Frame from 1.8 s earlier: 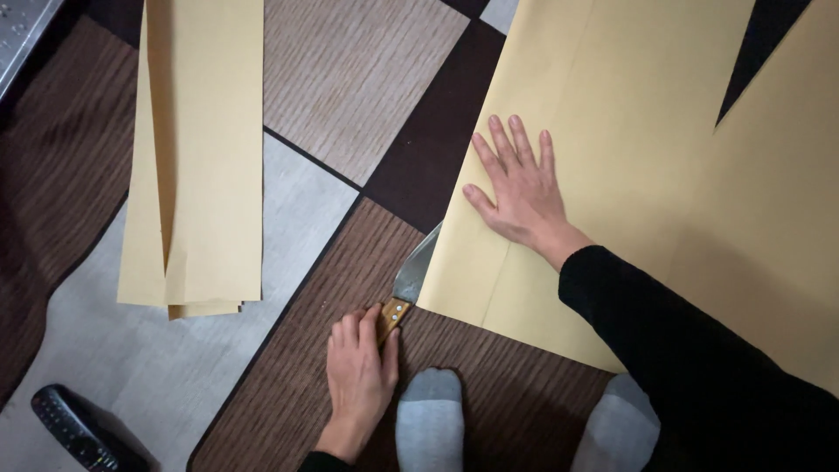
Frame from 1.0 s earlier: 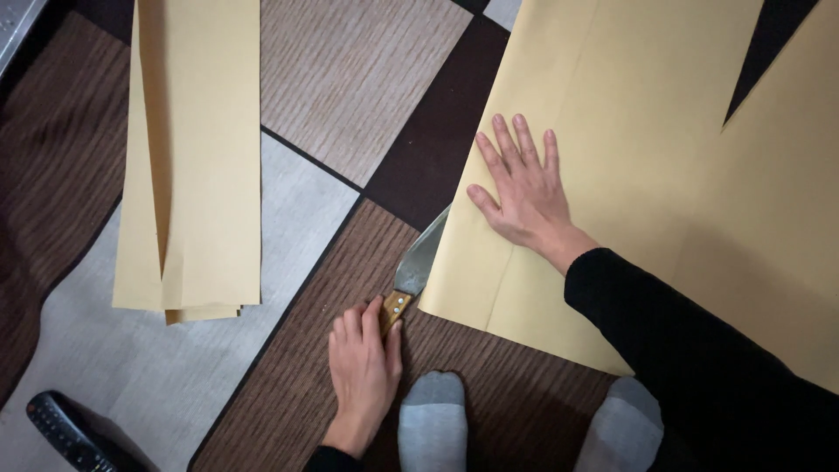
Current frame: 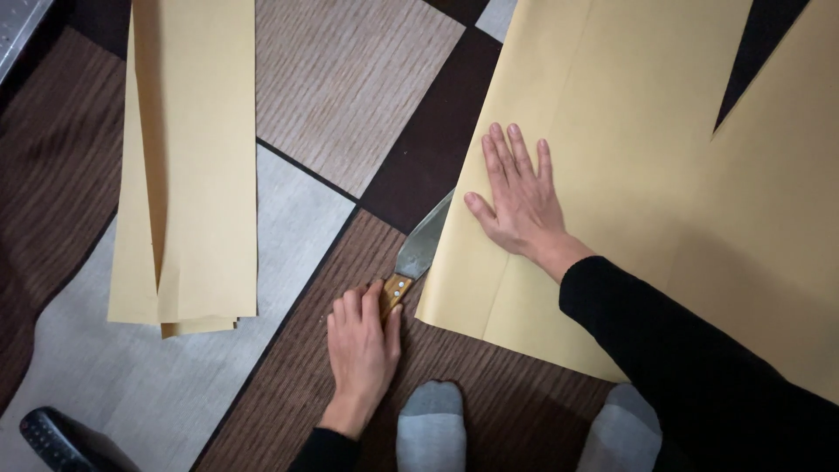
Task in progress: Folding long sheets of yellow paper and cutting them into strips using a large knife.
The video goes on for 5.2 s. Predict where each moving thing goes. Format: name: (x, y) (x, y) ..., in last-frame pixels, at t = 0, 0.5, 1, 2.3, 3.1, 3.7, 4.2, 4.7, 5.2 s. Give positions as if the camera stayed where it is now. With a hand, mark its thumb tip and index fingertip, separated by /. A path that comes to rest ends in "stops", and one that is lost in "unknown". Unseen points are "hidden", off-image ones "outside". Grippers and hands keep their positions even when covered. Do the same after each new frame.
large knife with wooden handle: (409, 267) (406, 268) (414, 239) (416, 219) (419, 191) (413, 190) (412, 186) (423, 192) (428, 178)
long yellow paper sheet: (595, 152) (596, 151) (601, 150) (602, 154) (602, 150) (592, 139) (599, 140) (595, 140) (596, 131)
left hand: (398, 308)/(376, 281) (394, 309)/(373, 282) (402, 281)/(383, 256) (405, 260)/(386, 236) (433, 232)/(424, 199) (469, 248)/(472, 212) (409, 212)/(383, 180) (420, 223)/(400, 200) (425, 208)/(405, 185)
right hand: (473, 195)/(490, 136) (471, 195)/(491, 134) (469, 195)/(488, 136) (464, 215)/(481, 157) (462, 209)/(475, 159) (500, 52)/outside (501, 51)/outside (498, 50)/outside (505, 45)/outside

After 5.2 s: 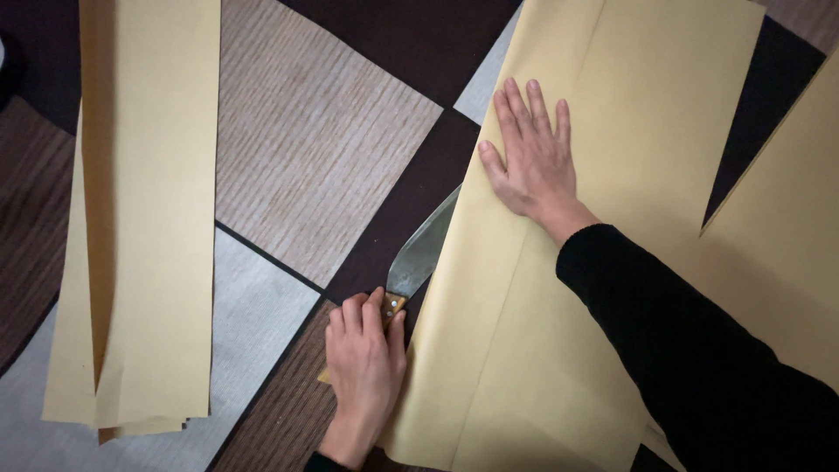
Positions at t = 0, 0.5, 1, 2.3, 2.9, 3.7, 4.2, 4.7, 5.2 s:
large knife with wooden handle: (404, 282) (412, 248) (418, 218) (415, 196) (415, 196) (424, 212) (429, 189) (434, 164) (442, 133)
long yellow paper sheet: (579, 236) (579, 235) (579, 230) (580, 213) (585, 215) (586, 217) (584, 213) (581, 210) (579, 206)
left hand: (400, 313)/(379, 288) (407, 278)/(388, 253) (417, 248)/(395, 226) (465, 271)/(466, 231) (444, 243)/(438, 200) (419, 247)/(400, 218) (422, 225)/(404, 196) (427, 199)/(411, 170) (434, 168)/(419, 140)
right hand: (486, 145)/(505, 91) (492, 141)/(508, 88) (489, 139)/(505, 88) (508, 63)/(521, 14) (512, 63)/(523, 5) (516, 59)/(523, 9) (518, 52)/(524, 6) (520, 55)/outside (516, 58)/(540, 0)

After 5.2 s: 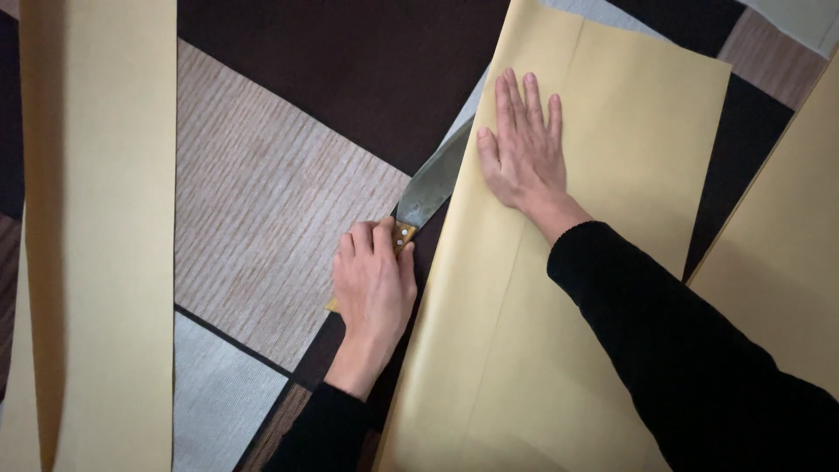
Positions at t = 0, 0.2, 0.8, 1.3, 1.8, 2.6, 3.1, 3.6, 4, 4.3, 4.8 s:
large knife with wooden handle: (414, 211) (416, 202) (422, 202) (426, 169) (432, 139) (441, 91) (448, 71) (438, 72) (363, 199) (354, 253) (343, 282)
long yellow paper sheet: (557, 275) (555, 273) (553, 273) (552, 271) (551, 265) (548, 264) (545, 264) (554, 263) (560, 284) (560, 284) (548, 329)
narrow yellow paper strip: hidden hidden hidden hidden hidden hidden hidden (473, 259) (473, 259) (473, 259) (440, 270)
left hand: (407, 247)/(390, 219) (407, 235)/(390, 210) (413, 239)/(398, 211) (416, 206)/(400, 181) (426, 180)/(404, 154) (433, 139)/(411, 108) (439, 120)/(417, 93) (431, 125)/(407, 103) (368, 246)/(337, 233) (350, 299)/(319, 278) (405, 405)/(376, 334)
right hand: (485, 133)/(505, 79) (483, 133)/(504, 77) (483, 132)/(506, 75) (483, 131)/(508, 70) (482, 127)/(505, 71) (477, 125)/(504, 66) (478, 124)/(503, 70) (489, 117)/(503, 92) (495, 131)/(508, 136) (499, 203)/(508, 160) (488, 341)/(486, 292)

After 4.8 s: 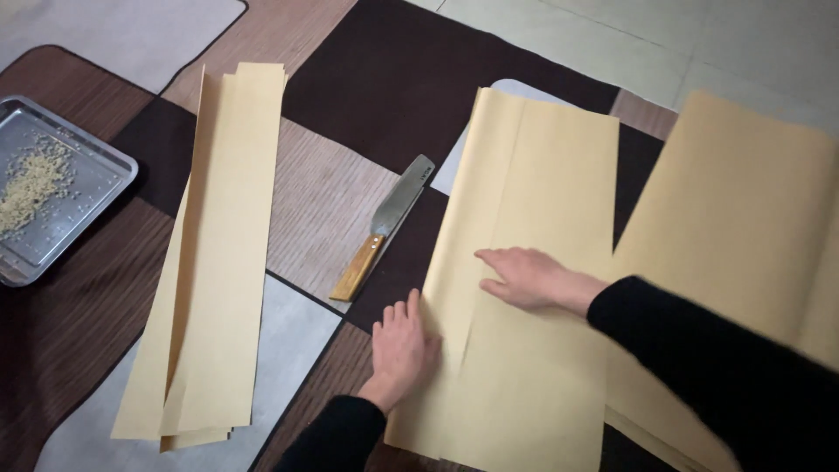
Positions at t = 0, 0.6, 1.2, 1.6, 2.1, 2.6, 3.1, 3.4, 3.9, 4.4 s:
long yellow paper sheet: (531, 282) (534, 274) (534, 274) (534, 274) (534, 274) (533, 277) (522, 264) (500, 263) (508, 271) (510, 283)
narrow yellow paper strip: (459, 269) (478, 276) (351, 252) (236, 261) (229, 250) (266, 280) stops
left hand: (435, 342)/(413, 293) (468, 369)/(475, 320) (332, 398)/(324, 388) (231, 386)/(219, 381) (237, 343)/(212, 332) (429, 320)/(407, 294) (435, 340)/(423, 310) (407, 348)/(403, 311) (453, 363)/(453, 323) (446, 384)/(449, 337)
right hand: (485, 282)/(484, 258) (485, 251)/(492, 250) (367, 232)/(374, 215) (281, 329)/(292, 299) (362, 307)/(359, 288) (519, 348)/(509, 308) (518, 372)/(514, 322) (494, 356)/(489, 307) (469, 317)/(471, 324) (484, 323)/(492, 336)

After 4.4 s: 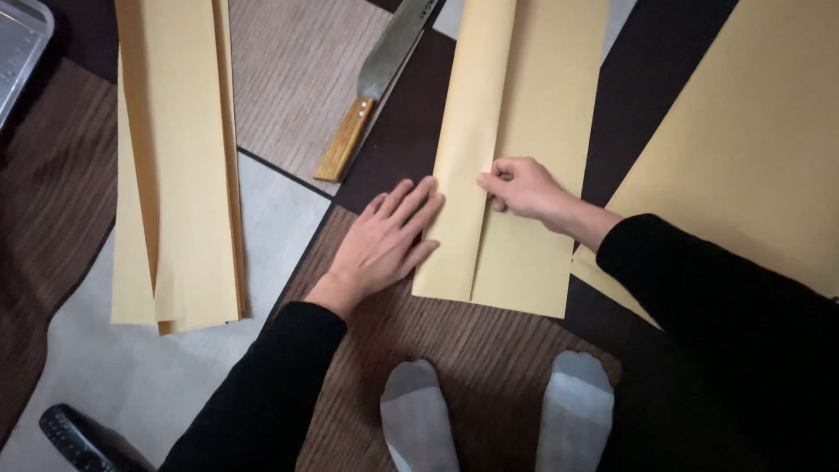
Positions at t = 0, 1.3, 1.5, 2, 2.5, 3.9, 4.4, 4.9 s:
long yellow paper sheet: (514, 125) (514, 142) (513, 143) (513, 144) (514, 141) (508, 127) stops
left hand: (436, 245)/(439, 195) (438, 265)/(447, 215) (438, 264)/(448, 216) (438, 263)/(448, 215) (438, 265)/(448, 218) (433, 273)/(438, 228) stops
right hand: (481, 180)/(489, 195) (497, 194)/(508, 202) (496, 196)/(507, 203) (497, 195)/(507, 201) (495, 198)/(505, 205) (436, 237)/(423, 210) (440, 231)/(428, 200) (448, 195)/(433, 168)

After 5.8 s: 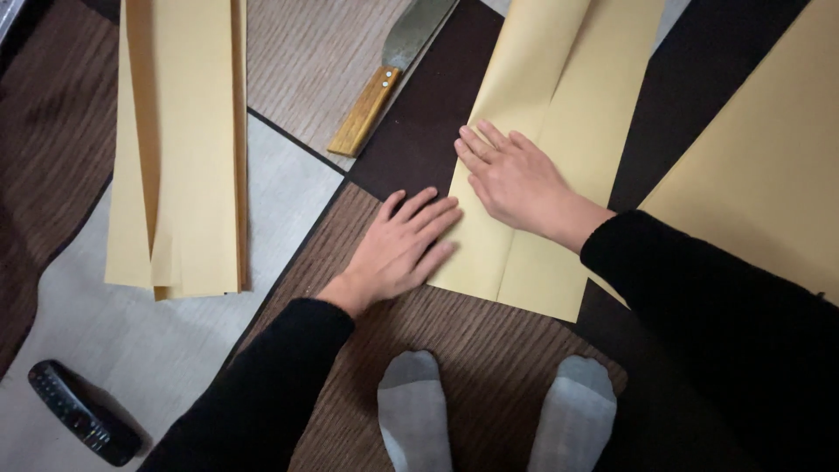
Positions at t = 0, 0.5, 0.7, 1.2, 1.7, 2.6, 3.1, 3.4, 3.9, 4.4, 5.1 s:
long yellow paper sheet: (551, 123) (547, 126) (546, 128) (544, 139) (548, 139) (550, 138) (547, 133) (548, 130) (554, 125) (548, 124) (553, 89)
left hand: (450, 248)/(461, 208) (443, 288)/(457, 251) (434, 322)/(452, 284) (436, 316)/(438, 288) (445, 251)/(456, 206) (444, 250)/(457, 207) (444, 247)/(456, 204) (444, 246)/(457, 203) (447, 245)/(460, 202) (458, 220)/(460, 199) (488, 101)/(495, 54)
right hand: (471, 177)/(456, 142) (474, 175)/(458, 143) (473, 176)/(458, 145) (453, 221)/(446, 177) (464, 203)/(448, 175) (481, 137)/(468, 109) (467, 192)/(448, 161) (471, 180)/(455, 150) (489, 91)/(483, 56) (492, 52)/(490, 20) (490, 61)/(488, 22)

